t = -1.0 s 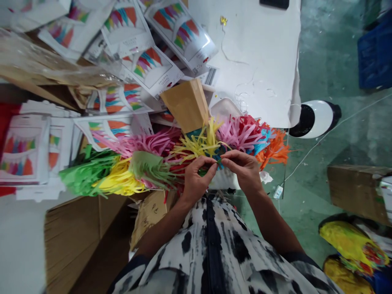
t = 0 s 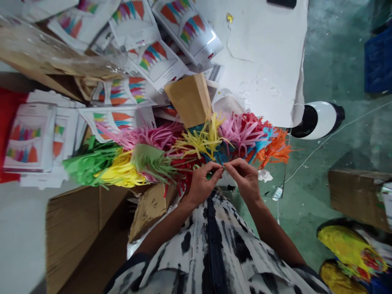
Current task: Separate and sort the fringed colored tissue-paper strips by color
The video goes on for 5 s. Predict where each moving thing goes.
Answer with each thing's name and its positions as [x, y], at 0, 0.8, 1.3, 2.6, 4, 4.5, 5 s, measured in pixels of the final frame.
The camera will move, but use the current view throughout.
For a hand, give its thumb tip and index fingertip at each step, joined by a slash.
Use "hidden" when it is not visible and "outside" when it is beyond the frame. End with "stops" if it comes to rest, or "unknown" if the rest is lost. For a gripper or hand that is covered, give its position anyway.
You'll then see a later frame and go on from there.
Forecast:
green tissue-paper tassel: [212, 172] [201, 166] [196, 168] stops
light green fringed tissue-paper strip: [151, 161] [151, 161] [155, 166] [236, 231] [230, 185] [230, 176] [231, 173]
left hand: [223, 169]/[222, 171] [191, 171]/[191, 170] [154, 156]/[158, 149] [234, 240]/[220, 237] [219, 185]/[217, 176] [229, 186]/[231, 182] [228, 189]/[229, 183]
right hand: [226, 166]/[225, 167] [231, 155]/[230, 157] [220, 159]/[223, 154] [246, 229]/[250, 228] [242, 179]/[240, 178] [240, 185]/[238, 173] [237, 184]/[232, 179]

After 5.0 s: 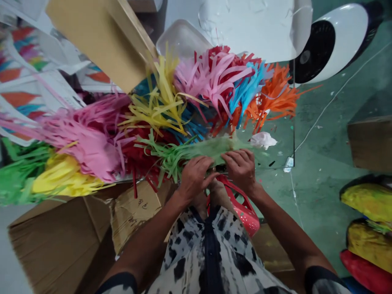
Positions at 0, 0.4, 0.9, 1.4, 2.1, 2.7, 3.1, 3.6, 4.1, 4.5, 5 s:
light green fringed tissue-paper strip: [216, 149] [218, 155] [214, 156] [213, 156] [216, 151] [220, 155] [214, 158] [221, 157] [218, 166] [215, 165] [213, 164]
left hand: [214, 171]/[215, 163] [210, 172]/[215, 169] [203, 155]/[201, 158] [202, 154]/[200, 157] [215, 166]/[221, 154] [211, 172]/[219, 163] [168, 167]/[170, 164] [218, 174]/[223, 162] [207, 178]/[215, 172] [203, 170]/[203, 168] [200, 166]/[198, 166]
right hand: [227, 162]/[219, 157] [228, 167]/[224, 166] [224, 153]/[228, 158] [224, 151]/[228, 153] [223, 148]/[228, 152] [230, 170]/[222, 161] [229, 166]/[223, 163] [228, 167]/[223, 166] [229, 175]/[220, 172] [229, 168]/[228, 169] [227, 165]/[229, 167]

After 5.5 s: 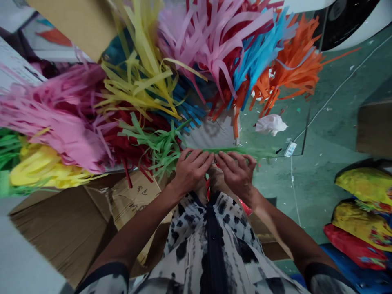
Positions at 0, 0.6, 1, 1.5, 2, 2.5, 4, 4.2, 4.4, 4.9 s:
left hand: [208, 162]/[216, 156] [209, 168]/[216, 160] [212, 160]/[217, 154] [201, 152]/[197, 153] [210, 154]/[212, 150] [209, 165]/[219, 154] [206, 147]/[201, 151] [204, 148]/[204, 147] [203, 153]/[212, 149] [207, 168]/[214, 162]
right hand: [225, 163]/[218, 155] [230, 160]/[226, 156] [229, 156]/[224, 156] [228, 151]/[229, 152] [223, 153]/[219, 151] [234, 160]/[225, 152] [224, 147]/[227, 148] [229, 145]/[231, 146] [231, 146]/[229, 143] [219, 163]/[214, 156]

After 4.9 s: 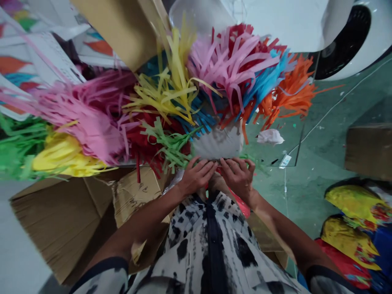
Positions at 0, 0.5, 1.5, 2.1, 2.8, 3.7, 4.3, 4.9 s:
light green fringed tissue-paper strip: [218, 161] [222, 169] [347, 293] [223, 203] [179, 147] [125, 116] [156, 48] [124, 132]
left hand: [211, 170]/[219, 165] [221, 175]/[223, 167] unknown
right hand: [222, 167]/[219, 159] [230, 169]/[224, 167] unknown

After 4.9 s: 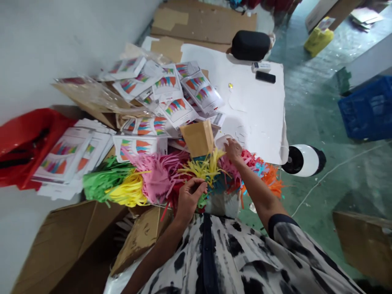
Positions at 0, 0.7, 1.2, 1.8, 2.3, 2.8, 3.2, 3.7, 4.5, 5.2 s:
light green fringed tissue-paper strip: [202, 196] [217, 184] [231, 189] [235, 192] [214, 193] [204, 180] [206, 181] stops
left hand: [207, 184]/[206, 184] [221, 177]/[218, 177] [231, 186]/[227, 184] [234, 193]/[231, 191] [219, 186]/[217, 185] [211, 175]/[209, 174] [214, 174]/[212, 174] [216, 173]/[213, 173] [217, 177]/[217, 178] [218, 180]/[218, 181]
right hand: [227, 144]/[226, 140] [233, 159]/[227, 155] [240, 184]/[237, 177] [237, 186]/[233, 177] [225, 145]/[222, 140] [224, 144]/[223, 143] [230, 144]/[228, 143] [233, 150]/[231, 150] [225, 172]/[221, 170] [224, 176]/[220, 173]

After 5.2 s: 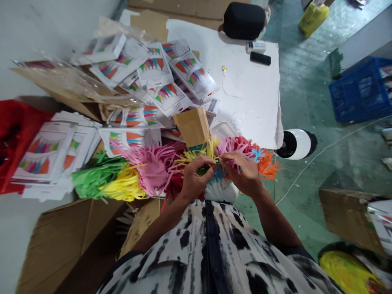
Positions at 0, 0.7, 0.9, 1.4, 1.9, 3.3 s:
light green fringed tissue-paper strip: [207, 168] [213, 169] [215, 173] [217, 183] [205, 185] [186, 170]
left hand: [217, 166]/[217, 167] [220, 169]/[222, 164] [223, 172]/[224, 171] [220, 180]/[221, 182] [204, 188]/[202, 185] [199, 205]/[202, 199]
right hand: [223, 162]/[218, 159] [223, 167]/[223, 169] [222, 173]/[223, 174] [230, 178]/[232, 183] [217, 178]/[217, 181] [250, 190]/[250, 189]

